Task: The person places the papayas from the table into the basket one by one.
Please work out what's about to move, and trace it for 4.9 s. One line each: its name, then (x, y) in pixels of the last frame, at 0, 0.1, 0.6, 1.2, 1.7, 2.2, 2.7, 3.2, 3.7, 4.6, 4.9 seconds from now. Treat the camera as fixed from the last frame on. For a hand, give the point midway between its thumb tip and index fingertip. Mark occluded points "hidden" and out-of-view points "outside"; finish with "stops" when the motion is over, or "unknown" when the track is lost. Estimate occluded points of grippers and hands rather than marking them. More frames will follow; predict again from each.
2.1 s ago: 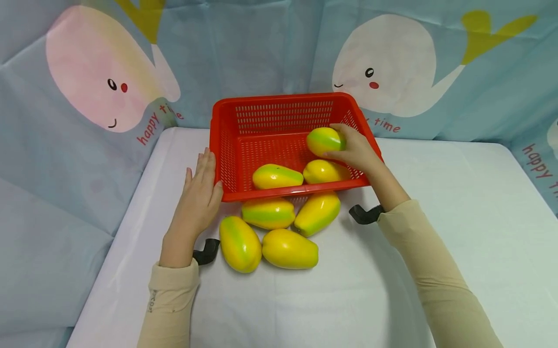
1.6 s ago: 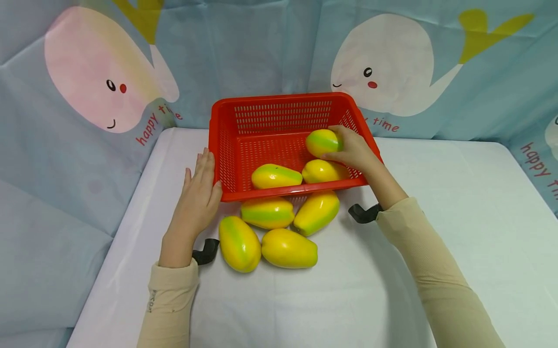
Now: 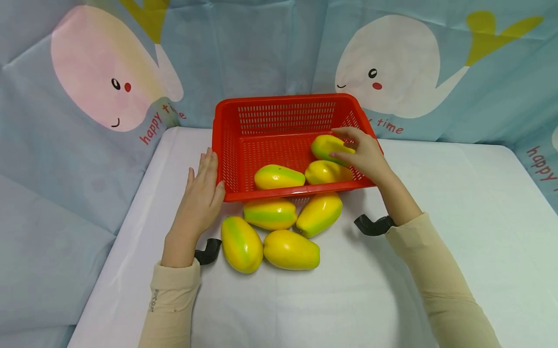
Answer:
right hand: (327, 141) (327, 142) (338, 161) (354, 189) (353, 199) (343, 207) (340, 204) (336, 206) (334, 203) (333, 206) (328, 215)

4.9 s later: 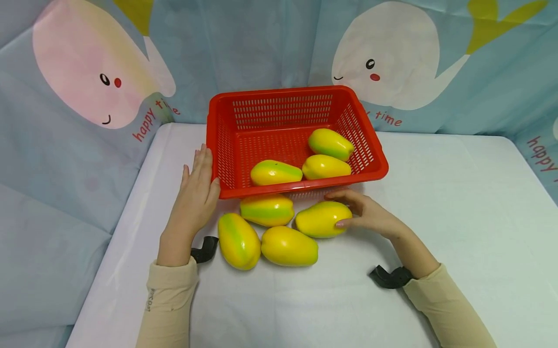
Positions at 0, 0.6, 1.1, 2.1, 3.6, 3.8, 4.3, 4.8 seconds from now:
yellow-green papaya: (323, 219) (324, 224) (325, 225) (331, 221) (320, 164) (314, 158) (301, 148) (293, 145)
right hand: (326, 211) (323, 222) (323, 223) (330, 219) (324, 159) (317, 153) (301, 143) (289, 139)

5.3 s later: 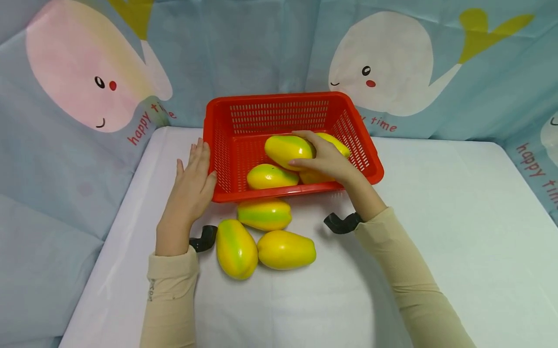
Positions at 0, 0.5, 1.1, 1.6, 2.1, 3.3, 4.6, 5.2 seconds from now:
mostly yellow papaya: (286, 250) (286, 250) (286, 250) (286, 250) (286, 250) (286, 250) (284, 268) (289, 273)
right hand: (285, 146) (285, 149) (287, 151) (289, 148) (287, 159) (274, 241) (279, 270) (287, 267)

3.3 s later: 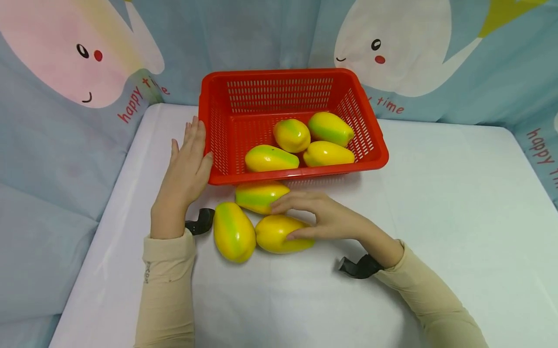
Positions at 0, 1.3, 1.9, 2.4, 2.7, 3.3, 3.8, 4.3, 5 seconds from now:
mostly yellow papaya: (284, 234) (283, 256) (288, 260) (288, 261) (293, 254) (302, 236) (296, 216) (283, 190) (253, 157)
right hand: (274, 229) (278, 257) (287, 255) (288, 255) (294, 250) (300, 232) (297, 214) (289, 186) (260, 151)

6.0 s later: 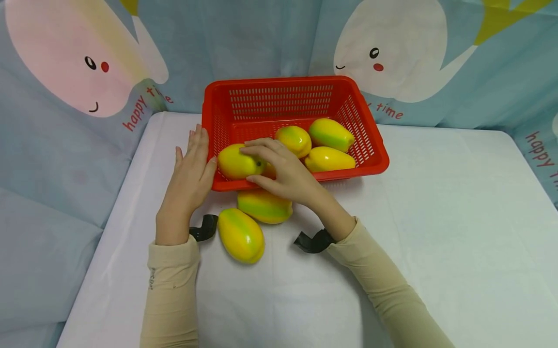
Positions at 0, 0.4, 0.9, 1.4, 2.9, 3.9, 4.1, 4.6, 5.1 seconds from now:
green-striped yellow papaya: (264, 206) (264, 206) (264, 206) (264, 206) (264, 206) (264, 206) (264, 206) (268, 206) (285, 209)
right hand: (237, 165) (241, 164) (245, 161) (258, 168) (288, 209) (276, 207) (272, 207) (272, 204) (290, 208)

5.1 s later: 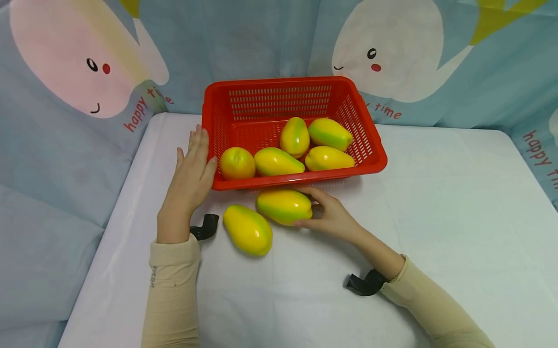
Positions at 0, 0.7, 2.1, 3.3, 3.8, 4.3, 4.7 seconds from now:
green-striped yellow papaya: (284, 207) (303, 215) (298, 158) (267, 119) (263, 121) (263, 132) (257, 135)
right hand: (289, 207) (310, 216) (307, 161) (269, 117) (261, 117) (259, 127) (261, 129)

